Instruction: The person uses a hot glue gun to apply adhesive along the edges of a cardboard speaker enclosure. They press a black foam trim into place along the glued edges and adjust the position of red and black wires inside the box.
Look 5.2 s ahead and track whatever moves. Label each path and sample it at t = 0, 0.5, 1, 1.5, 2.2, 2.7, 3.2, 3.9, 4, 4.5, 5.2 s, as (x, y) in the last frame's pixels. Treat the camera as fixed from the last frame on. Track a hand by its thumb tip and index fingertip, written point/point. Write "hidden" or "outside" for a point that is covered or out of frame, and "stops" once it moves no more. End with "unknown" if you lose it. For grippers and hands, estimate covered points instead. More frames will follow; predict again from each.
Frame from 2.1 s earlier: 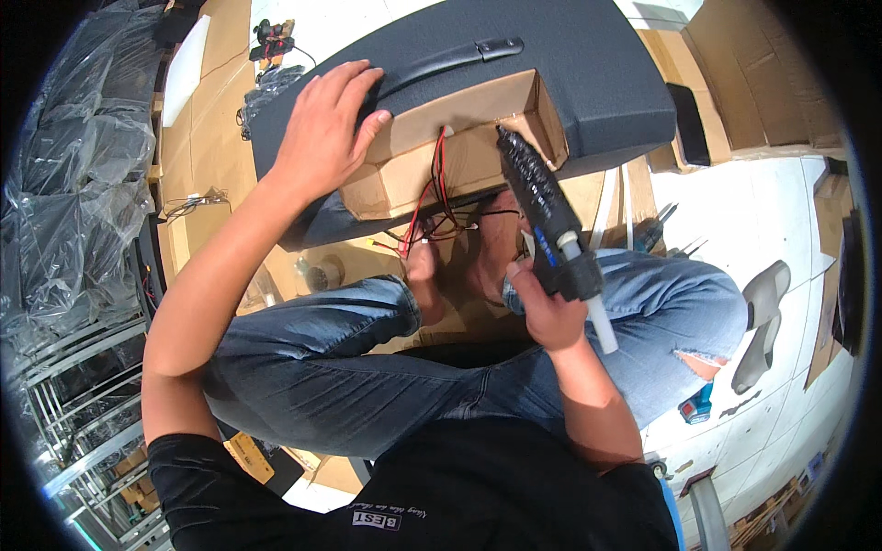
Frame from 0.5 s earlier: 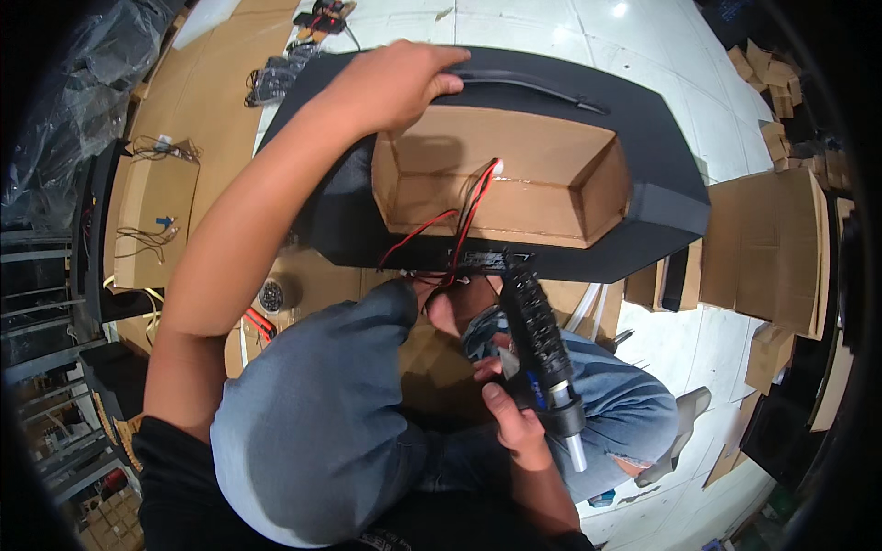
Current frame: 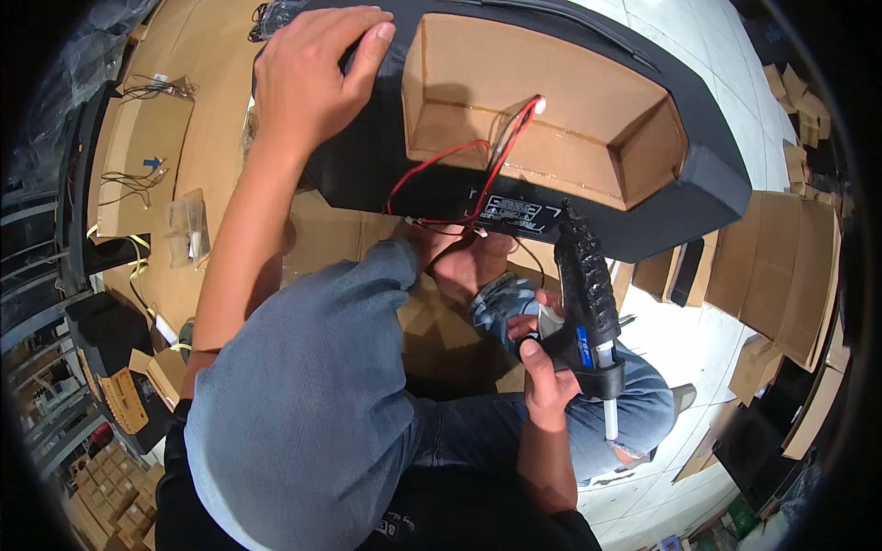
black hot glue gun: (587, 300) (754, 461) (736, 425) (589, 250) (485, 134) (484, 125) (485, 125) (484, 124) (484, 124) (487, 123) (497, 128)
black speaker enclosure with handle: (517, 117) (526, 129) (525, 120) (522, 108) (472, 79) (462, 78) (457, 78) hidden hidden hidden (456, 78)
left hand: (386, 29)/(381, 19) (393, 25)/(391, 16) (387, 30)/(379, 21) (378, 50)/(379, 31) (364, 60)/(373, 31) (367, 56)/(377, 33) (371, 57)/(377, 32) unknown
right hand: (524, 342)/(547, 293) (690, 493)/(727, 443) (671, 488)/(692, 428) (522, 301)/(546, 250) (524, 175)/(508, 115) (510, 154)/(506, 110) (506, 152)/(505, 111) (500, 152)/(503, 113) (501, 152)/(502, 112) (504, 151)/(505, 112) (513, 154)/(515, 120)

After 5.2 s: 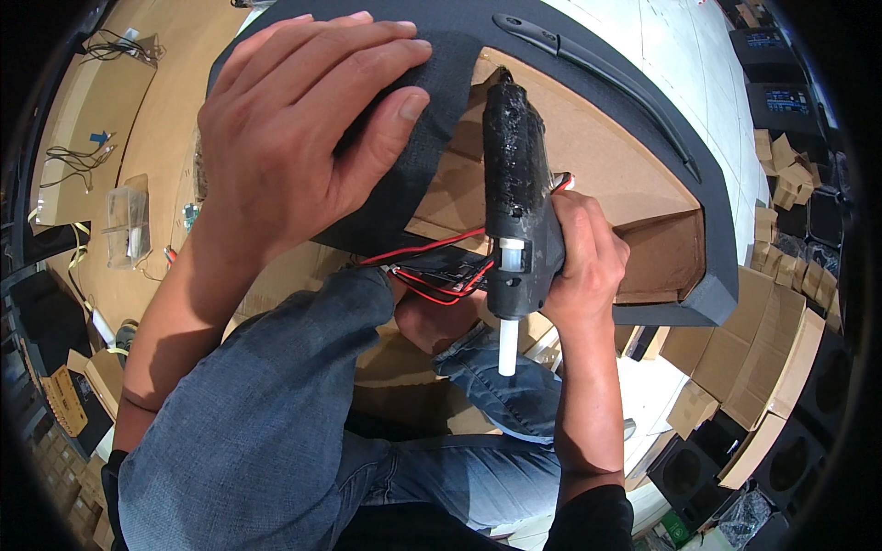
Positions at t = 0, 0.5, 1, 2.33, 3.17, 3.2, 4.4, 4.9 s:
black hot glue gun: (518, 197) (521, 199) (503, 187) (504, 190) (529, 206) (526, 205) (535, 211) (547, 217)
left hand: (402, 83)/(417, 44) (399, 84)/(418, 45) (387, 87)/(409, 50) (386, 86)/(405, 48) (396, 85)/(414, 47) (396, 84)/(413, 47) (387, 86)/(400, 50) (387, 85)/(402, 49)
right hand: (527, 229)/(546, 197) (528, 229)/(547, 199) (529, 226)/(540, 185) (529, 230)/(539, 188) (534, 239)/(554, 209) (533, 240)/(552, 207) (541, 246)/(564, 216) (550, 249)/(574, 225)

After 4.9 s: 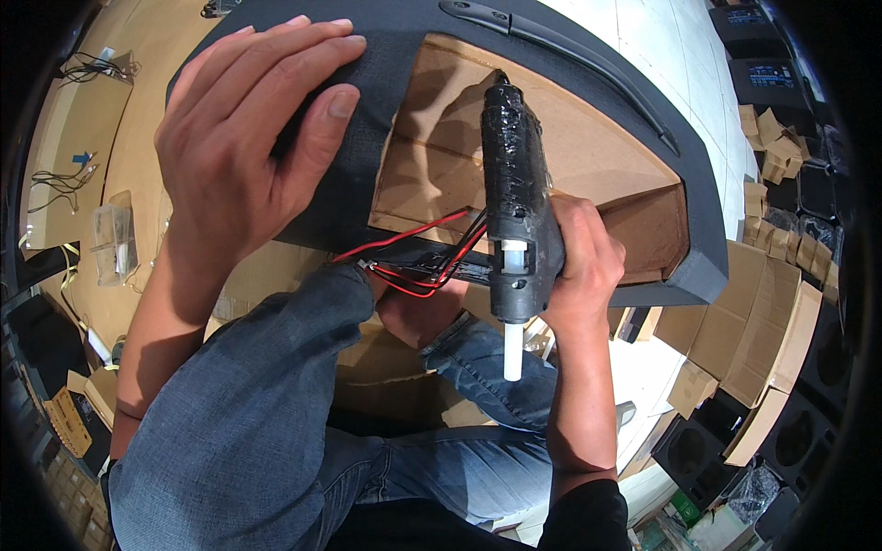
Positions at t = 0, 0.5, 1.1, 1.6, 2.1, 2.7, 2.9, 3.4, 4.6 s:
black hot glue gun: (518, 200) (528, 205) (542, 211) (546, 215) (558, 223) (545, 228) (514, 232) (506, 218) (509, 215)
black speaker enclosure with handle: (485, 141) (488, 142) (492, 144) (497, 146) (506, 150) (512, 155) (523, 163) (529, 164) (531, 164)
right hand: (524, 233)/(546, 206) (530, 238)/(553, 212) (542, 246)/(563, 220) (547, 249)/(566, 222) (556, 256)/(577, 230) (542, 258)/(569, 230) (463, 270)/(542, 235) (489, 254)/(531, 227) (481, 252)/(524, 229)

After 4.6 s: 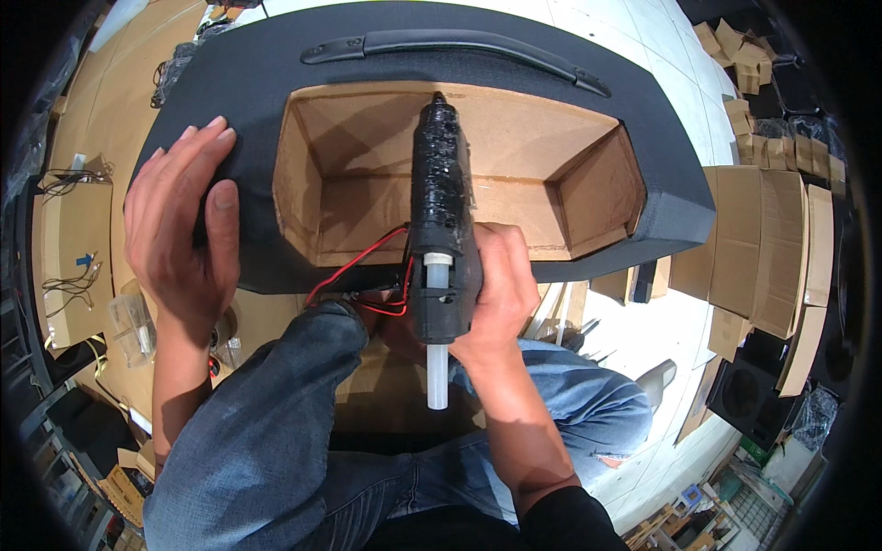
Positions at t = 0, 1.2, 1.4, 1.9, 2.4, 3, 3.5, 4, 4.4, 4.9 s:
black hot glue gun: (442, 219) (458, 220) (478, 221) (471, 221) (501, 220) (524, 220) (536, 221) (516, 219) (556, 221) (552, 219)
black speaker enclosure with handle: (436, 165) (445, 166) (447, 166) (456, 168) stops
right hand: (428, 261)/(459, 228) (447, 261)/(467, 233) (455, 259)/(476, 233) (451, 261)/(476, 235) (478, 265)/(495, 240) (497, 265)/(513, 245) (502, 264)/(517, 246) (497, 262)/(512, 247) (519, 264)/(534, 249) (524, 259)/(539, 250)

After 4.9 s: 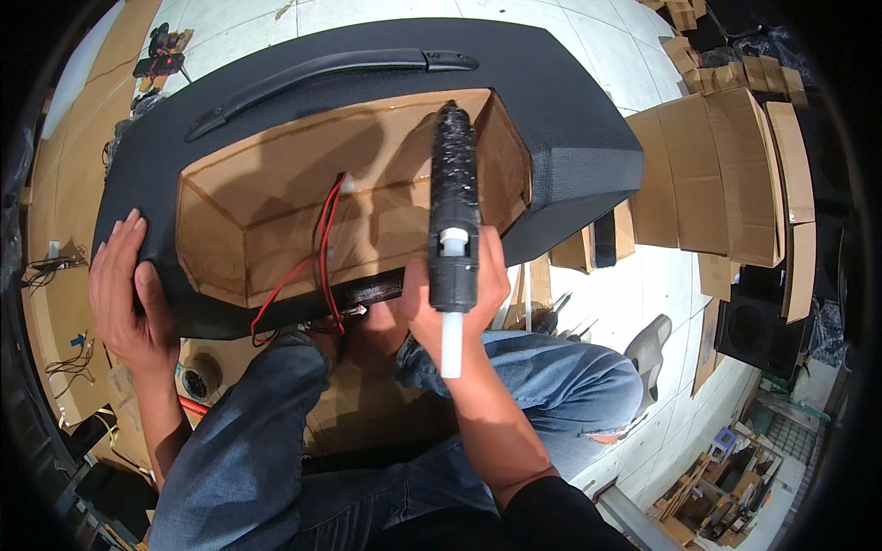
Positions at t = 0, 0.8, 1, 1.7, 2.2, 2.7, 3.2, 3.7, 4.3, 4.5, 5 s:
black hot glue gun: (453, 209) (478, 201) (454, 208) (478, 201) (444, 210) (433, 213) (471, 205) (419, 217) (411, 221) (442, 212) (376, 231)
black speaker enclosure with handle: (353, 187) (351, 185) (351, 185) (351, 185) (350, 185) (349, 184) (351, 184) (347, 186) (347, 185) (345, 184) (328, 188)
right hand: (434, 257)/(445, 244) (444, 248)/(460, 240) (431, 256)/(448, 240) (446, 253)/(462, 235) (427, 258)/(440, 247) (420, 262)/(429, 246) (436, 258)/(452, 247) (406, 266)/(417, 248) (395, 270)/(411, 254) (408, 267)/(422, 248) (372, 281)/(375, 253)

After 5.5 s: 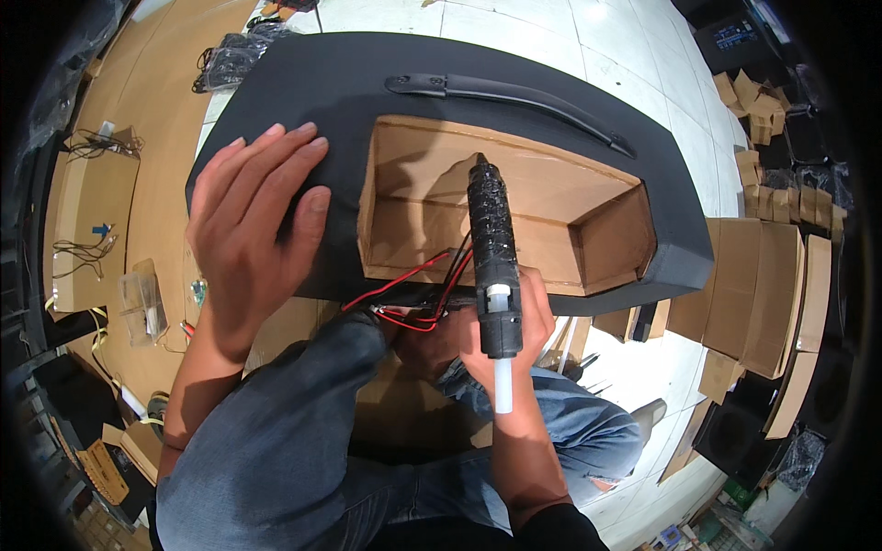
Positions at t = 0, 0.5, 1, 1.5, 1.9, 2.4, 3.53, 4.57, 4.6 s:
black hot glue gun: (493, 259) (583, 317) (734, 468) (737, 498) outside (53, 252) (63, 305) (224, 259) (220, 265)
black speaker enclosure with handle: (475, 190) (472, 199) (530, 238) (520, 527) (520, 527) (520, 527) (486, 185) (456, 188) (451, 187)
left hand: (313, 184)/(317, 146) (316, 180)/(317, 140) (306, 210)/(314, 169) outside/(380, 448) outside/(258, 510) (46, 320)/(90, 306) (65, 376)/(86, 353) (216, 283)/(220, 286) (209, 286)/(212, 286)
right hand: (481, 303)/(492, 275) (544, 347)/(556, 326) (662, 511)/(697, 452) outside/(674, 435) outside/(103, 408) (547, 379)/(555, 321) (714, 258)/(715, 254) (690, 251)/(707, 248) (685, 249)/(703, 246)

